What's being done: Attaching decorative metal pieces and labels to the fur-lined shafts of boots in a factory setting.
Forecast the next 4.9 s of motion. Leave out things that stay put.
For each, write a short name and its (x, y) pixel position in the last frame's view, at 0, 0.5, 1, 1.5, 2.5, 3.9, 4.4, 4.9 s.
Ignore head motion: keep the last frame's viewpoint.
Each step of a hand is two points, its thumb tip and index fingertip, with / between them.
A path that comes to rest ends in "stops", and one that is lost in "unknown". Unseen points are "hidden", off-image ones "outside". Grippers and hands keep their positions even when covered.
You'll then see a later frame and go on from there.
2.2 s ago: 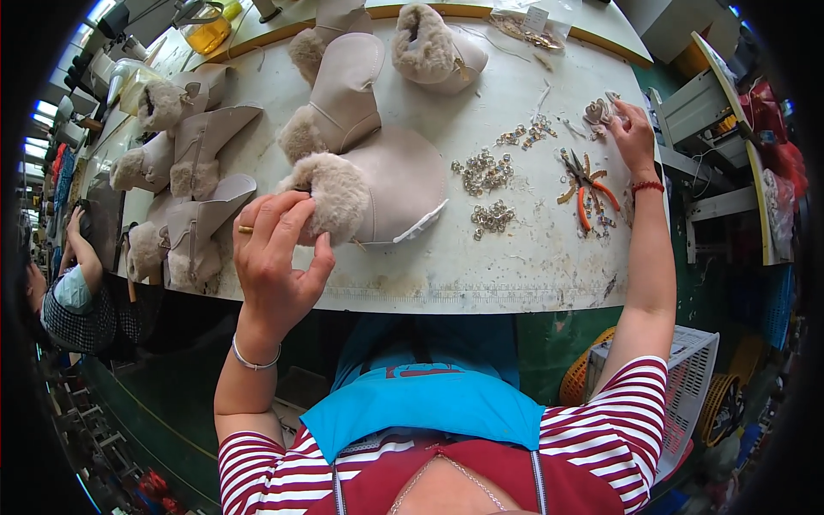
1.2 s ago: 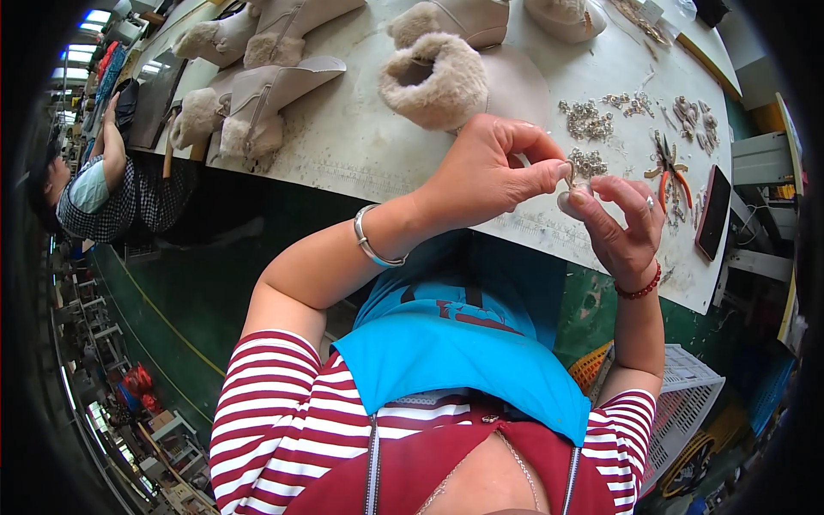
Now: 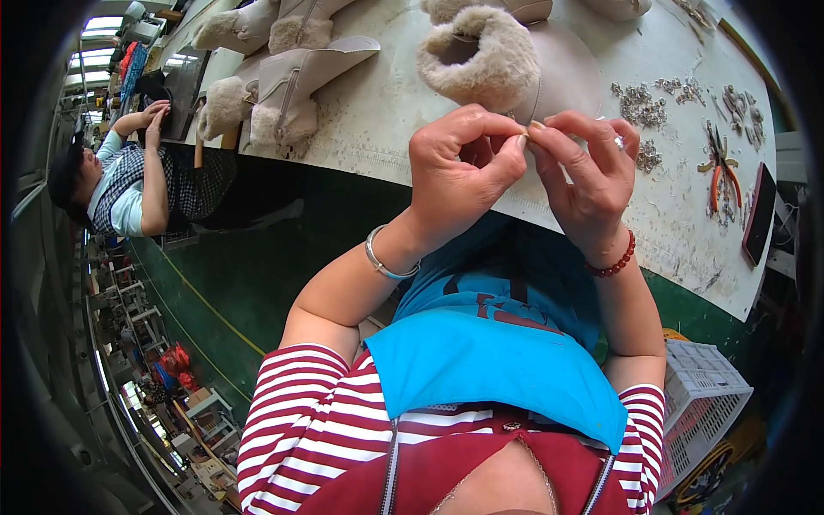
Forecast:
beige fur-cuffed boot upper: (512, 70) (512, 70) (518, 70) (524, 67) (528, 69) (527, 70) (527, 60) (527, 63)
beige leather tag with metal ring: (530, 133) (528, 125) (522, 113) (525, 110) (534, 109) (531, 122) (535, 107) (545, 118)
left hand: (520, 143)/(522, 142) (500, 126)/(500, 106) (496, 101)/(485, 55) (508, 96)/(487, 52) (513, 110)/(493, 60) (512, 125)/(523, 110) (518, 117)/(533, 90) (519, 119)/(526, 107)
right hand: (537, 147)/(536, 128) (534, 135)/(533, 121) (525, 126)/(524, 112) (529, 122)/(529, 108) (532, 118)/(538, 103) (537, 126)/(537, 110) (541, 116)/(540, 88) (540, 129)/(543, 90)

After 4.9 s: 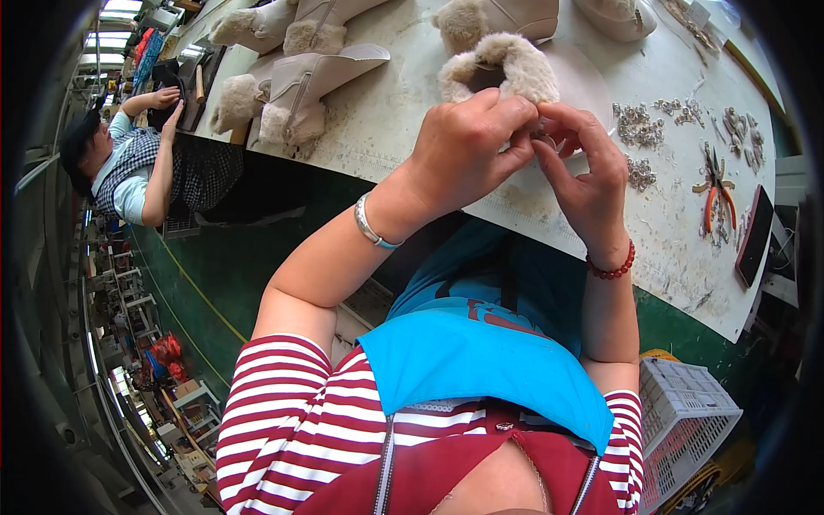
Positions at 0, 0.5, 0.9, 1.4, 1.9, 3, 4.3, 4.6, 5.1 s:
beige fur-cuffed boot upper: (528, 80) (532, 80) (536, 79) (539, 80) (535, 76) (531, 76) (538, 69) (532, 85) (492, 90)
beige leather tag with metal ring: (542, 134) (547, 137) (546, 142) (553, 134) (553, 134) (538, 128) (554, 111) (576, 115) (518, 129)
left hand: (516, 134)/(523, 122) (516, 143)/(518, 126) (521, 144)/(526, 135) (532, 136)/(529, 136) (540, 129)/(537, 125) (522, 122)/(520, 120) (535, 116)/(538, 111) (521, 128)/(529, 115) (464, 136)/(480, 119)
right hand: (536, 144)/(541, 106) (536, 145)/(545, 106) (537, 150)/(546, 111) (545, 145)/(554, 120) (550, 141)/(554, 109) (555, 147)/(554, 134) (536, 142)/(558, 124) (562, 130)/(563, 119) (551, 92)/(552, 105)

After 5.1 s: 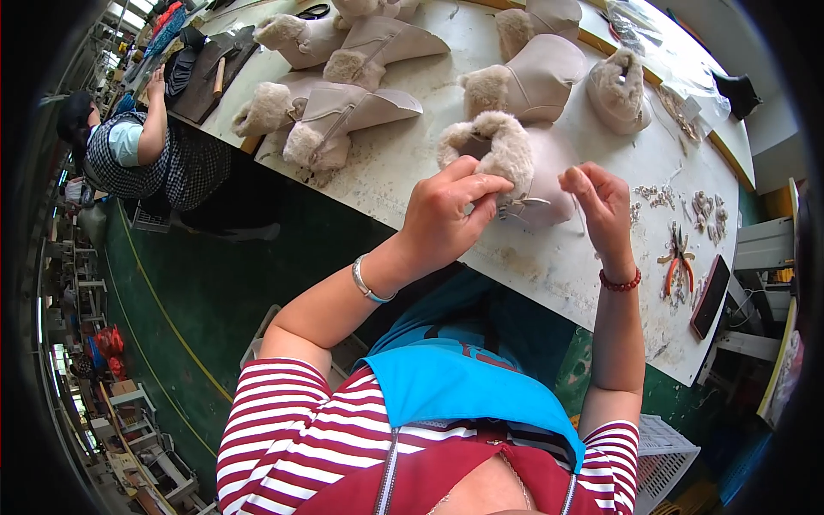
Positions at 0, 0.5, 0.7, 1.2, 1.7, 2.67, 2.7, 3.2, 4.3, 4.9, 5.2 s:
beige fur-cuffed boot upper: (515, 165) (398, 94) (414, 57) (431, 62) stops
beige fur-cuffed boot upper: (525, 82) (569, 80) (607, 79) (532, 161) (518, 153) (505, 137) (505, 137) (505, 137) (501, 128) stops
beige leather tag with metal ring: (533, 202) (429, 149) (444, 102) (442, 79) stops
beige leather tag with metal ring: hidden hidden hidden hidden (713, 233) (614, 226) (613, 227) (568, 237) (500, 161) stops
left hand: (487, 200)/(505, 189) (384, 149)/(397, 132) (414, 94)/(426, 83) (502, 154)/(482, 158) (474, 167)/(476, 151) (592, 233)/(591, 237) (587, 237)/(586, 241) (548, 241)/(541, 245) (474, 154)/(477, 101) (481, 154)/(476, 106) (483, 166)/(481, 127)
right hand: (561, 174)/(557, 183) (571, 90)/(570, 95) (636, 108)/(631, 96) (554, 203)/(543, 193) (713, 231)/(717, 226) (618, 236)/(603, 218) (613, 237)/(600, 218) (579, 240)/(576, 216) (502, 168)/(502, 161) (499, 168)/(499, 161) (502, 167)/(505, 153)

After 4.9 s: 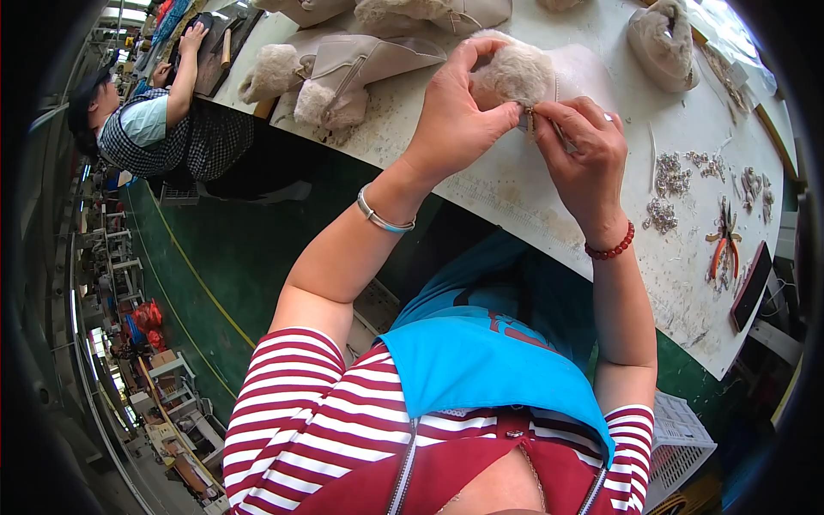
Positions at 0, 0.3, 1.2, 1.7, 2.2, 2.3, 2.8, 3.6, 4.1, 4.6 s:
beige fur-cuffed boot upper: (538, 75) (538, 76) (546, 82) (551, 80) (554, 78) (558, 79) (554, 80) (553, 81) (558, 81) (560, 80)
beige leather tag with metal ring: (533, 116) (539, 115) (546, 121) (542, 120) (545, 117) (550, 115) (541, 122) stops
left hand: (516, 105)/(506, 51) (518, 119)/(513, 74) (527, 113)/(527, 114) (531, 119)/(538, 117) (533, 115)/(536, 106) (534, 114)/(536, 105) (533, 118)/(532, 114) (538, 115)/(529, 116) (541, 119)/(538, 116) (546, 109)/(544, 109)
right hand: (538, 122)/(537, 113) (540, 120)/(544, 104) (546, 135)/(549, 118) (546, 132)/(551, 117) (548, 125)/(548, 109) (553, 119)/(551, 101) (552, 131)/(549, 111) (558, 138)/(560, 125) (561, 133)/(561, 122) (569, 127)/(561, 115)

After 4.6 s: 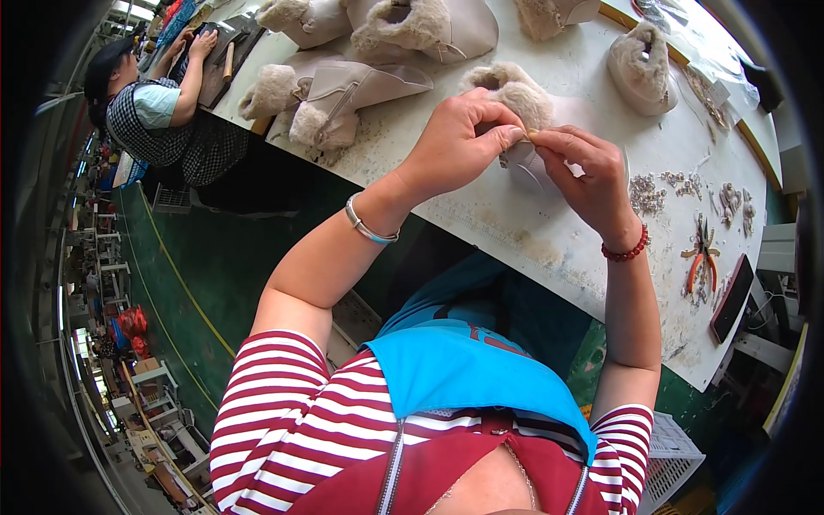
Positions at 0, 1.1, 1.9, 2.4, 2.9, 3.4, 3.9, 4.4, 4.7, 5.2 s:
beige fur-cuffed boot upper: (536, 108) (550, 120) (556, 122) (560, 136) (537, 102) (534, 61) (522, 30) stops
beige fur-cuffed boot upper: (556, 15) (556, 15) (556, 15) (556, 15) (556, 15) (556, 15) outside outside (560, 101) (546, 123)
beige leather tag with metal ring: (520, 149) (511, 149) (531, 162) (561, 164) (537, 156) (518, 70) (536, 20) stops
left hand: (520, 135)/(519, 135) (503, 129)/(515, 134) (521, 148)/(530, 157) (523, 152)/(538, 144) (489, 120)/(509, 110) (543, 9)/(519, 3) outside outside (473, 94)/(484, 71) (475, 115)/(495, 79)
right hand: (542, 152)/(533, 141) (530, 165)/(534, 167) (540, 158)/(542, 155) (542, 173)/(548, 167) (550, 175)/(549, 170) (546, 171)/(550, 142) (523, 107)/(533, 65) (556, 81)/(560, 48) (753, 214)/(753, 204) (742, 226)/(744, 233)

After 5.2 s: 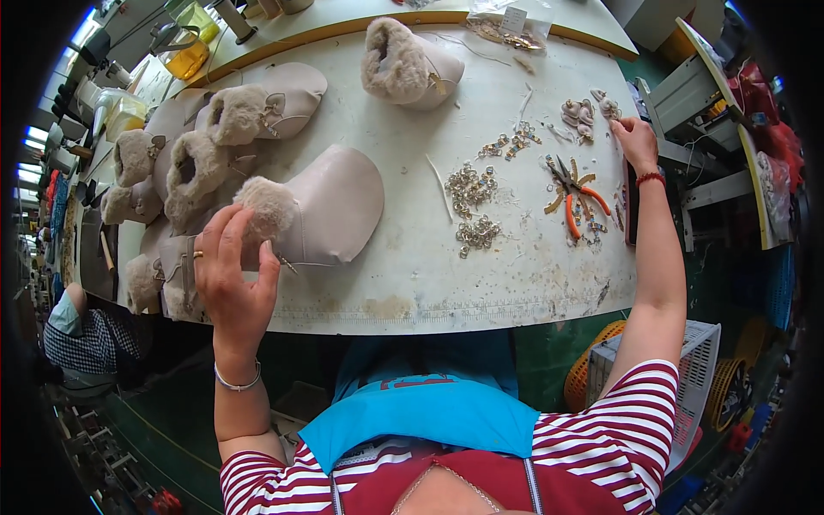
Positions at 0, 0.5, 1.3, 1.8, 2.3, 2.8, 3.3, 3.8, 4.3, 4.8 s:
beige fur-cuffed boot upper: (312, 211) (287, 216) (287, 216) (287, 216) (287, 216) (285, 209) (286, 211) (290, 207) stops
beige leather tag with metal ring: (610, 112) (485, 207) (380, 299) (354, 285) (293, 264) (276, 255) (277, 259) (291, 260) (311, 251) (311, 254)
left hand: (256, 246)/(247, 211) (402, 254)/(405, 223) (385, 275)/(392, 262) (370, 281)/(367, 251) (263, 267)/(234, 241) (275, 244)/(250, 212) (283, 250)/(255, 216) (289, 257)/(291, 243) (293, 255)/(296, 236) (296, 253)/(299, 238)
right hand: (610, 121)/(617, 124) (504, 201)/(498, 186) (428, 279)/(415, 268) (387, 276)/(375, 267) (315, 253)/(312, 250) (296, 245)/(293, 240) (299, 246)/(296, 236) (303, 249)/(301, 238) (307, 244)/(302, 229) (308, 247)/(298, 228)

